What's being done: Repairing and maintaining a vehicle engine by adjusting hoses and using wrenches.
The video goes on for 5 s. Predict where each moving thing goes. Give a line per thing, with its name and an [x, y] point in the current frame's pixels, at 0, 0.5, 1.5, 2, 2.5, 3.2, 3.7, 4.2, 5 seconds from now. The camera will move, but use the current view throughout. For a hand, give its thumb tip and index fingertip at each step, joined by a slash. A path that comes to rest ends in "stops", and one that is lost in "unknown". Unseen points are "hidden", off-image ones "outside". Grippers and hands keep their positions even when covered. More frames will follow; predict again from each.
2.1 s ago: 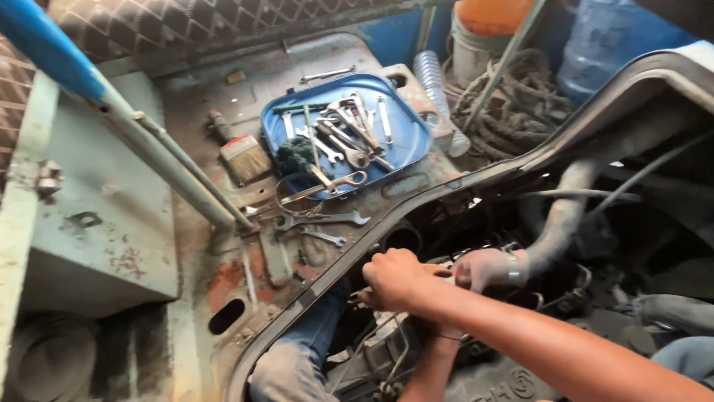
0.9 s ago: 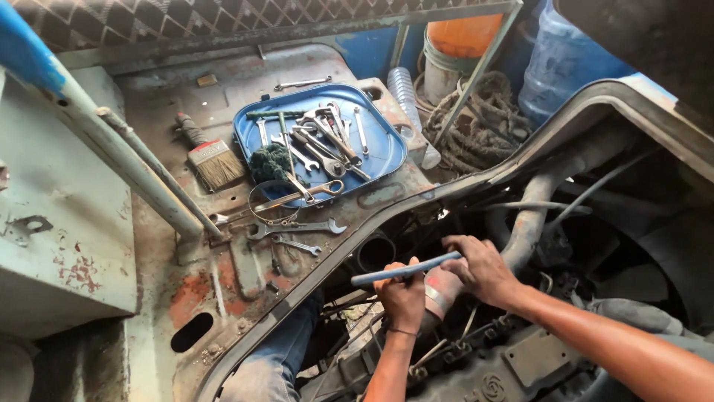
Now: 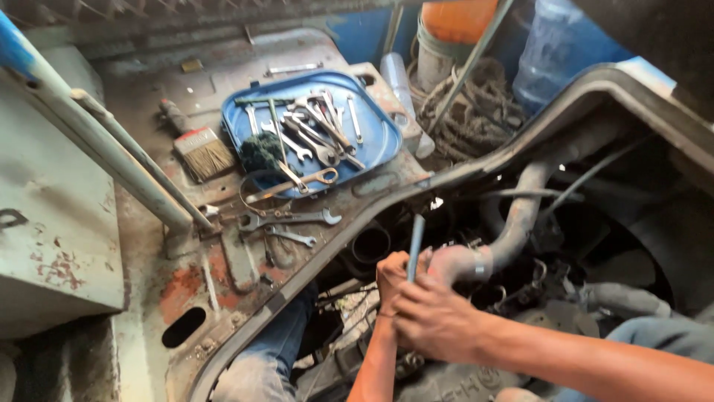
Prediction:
blue T-handle socket wrench: [413, 262] [391, 264] [398, 266] [415, 284] [405, 276] [416, 277] [426, 279] [420, 275] [412, 268]
left hand: [425, 259]/[411, 267] [411, 254]/[405, 271] [414, 263]/[409, 272] [430, 275]/[421, 274] [421, 273]/[414, 279] [424, 282]/[419, 288] [433, 291]/[433, 290] [429, 272]/[421, 276] [422, 275]/[410, 281]
right hand: [398, 355]/[400, 324] [427, 239]/[438, 248] [441, 246]/[468, 238] [410, 350]/[381, 323] [443, 244]/[456, 238] [429, 366]/[426, 348] [414, 251]/[408, 243] [442, 311]/[448, 306] [426, 310]/[412, 304]

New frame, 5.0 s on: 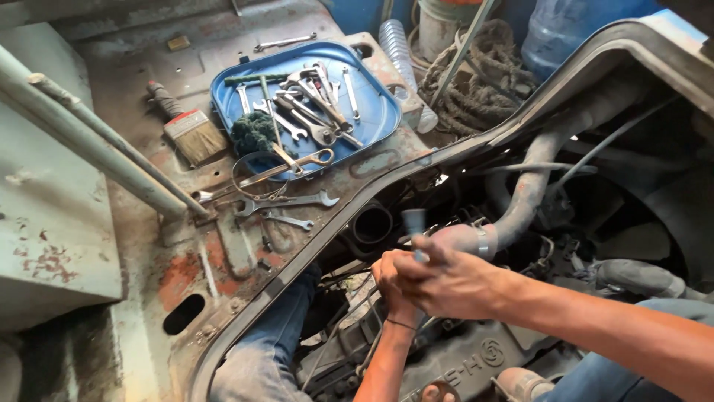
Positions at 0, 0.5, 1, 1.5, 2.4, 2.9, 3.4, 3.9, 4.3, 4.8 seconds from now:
blue T-handle socket wrench: [418, 248] [399, 262] [400, 242] [424, 266] [408, 260] [423, 260] [420, 260] [424, 263] [424, 265] [417, 261]
right hand: [432, 291]/[418, 285] [424, 278]/[399, 255] [418, 284]/[402, 239] [425, 283]/[404, 267] [423, 277]/[410, 253] [423, 284]/[420, 237] [417, 273]/[420, 217] [429, 278]/[404, 267] [424, 280]/[431, 250] [417, 272]/[421, 226]

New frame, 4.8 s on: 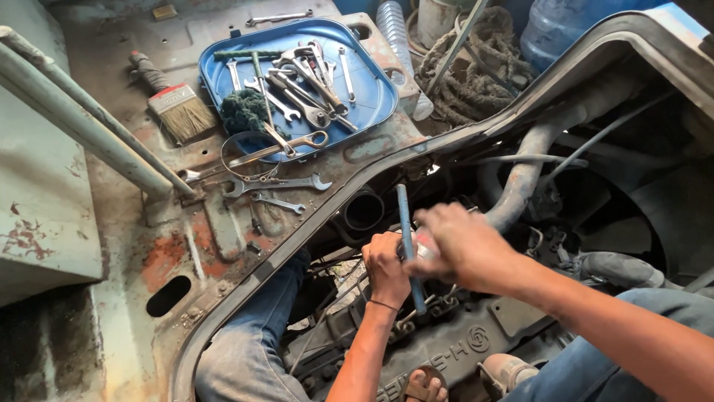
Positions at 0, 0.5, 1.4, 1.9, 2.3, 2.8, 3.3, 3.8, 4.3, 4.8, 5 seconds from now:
blue T-handle socket wrench: [409, 248] [406, 250] [413, 255] [398, 242] [414, 243] [414, 244] [413, 246] [417, 244] [407, 238] [414, 239] [406, 233]
right hand: [410, 259]/[415, 213] [414, 247]/[420, 209] [412, 262]/[403, 250] [414, 258]/[412, 244] [414, 248]/[417, 219] [412, 245]/[417, 213] [411, 245]/[419, 216] [416, 240]/[413, 213] [413, 244]/[411, 227] [414, 244]/[403, 224] [418, 259]/[411, 232]

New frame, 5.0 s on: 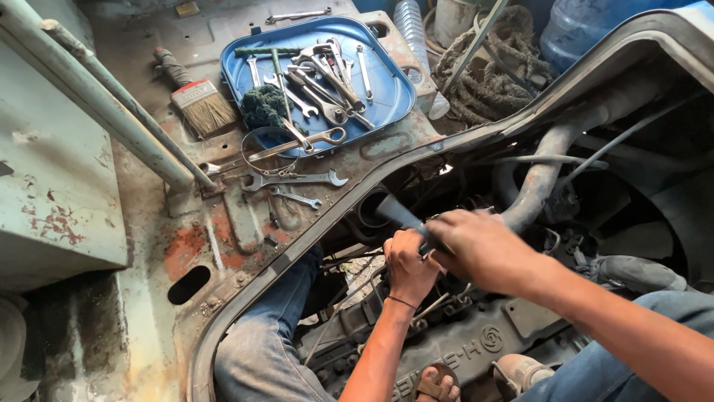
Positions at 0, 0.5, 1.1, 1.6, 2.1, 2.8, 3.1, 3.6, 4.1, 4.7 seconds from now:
blue T-handle socket wrench: [424, 233] [413, 242] [411, 230] [414, 250] [419, 251] [412, 244] [412, 236] [402, 248] [405, 235] [463, 192]
left hand: [436, 247]/[431, 244] [445, 245]/[429, 252] [432, 247]/[428, 240] [426, 246]/[420, 239] [431, 238]/[424, 240] [428, 237]/[423, 243] [429, 254]/[428, 244] [404, 273]/[395, 260] [382, 285]/[386, 266] [385, 288]/[388, 276]
right hand: [436, 260]/[430, 233] [435, 259]/[423, 235] [432, 266]/[416, 253] [440, 264]/[405, 239] [427, 316]/[404, 301] [446, 247]/[428, 225] [437, 267]/[422, 260] [417, 254]/[406, 227] [417, 243]/[415, 221] [467, 209]/[473, 187]

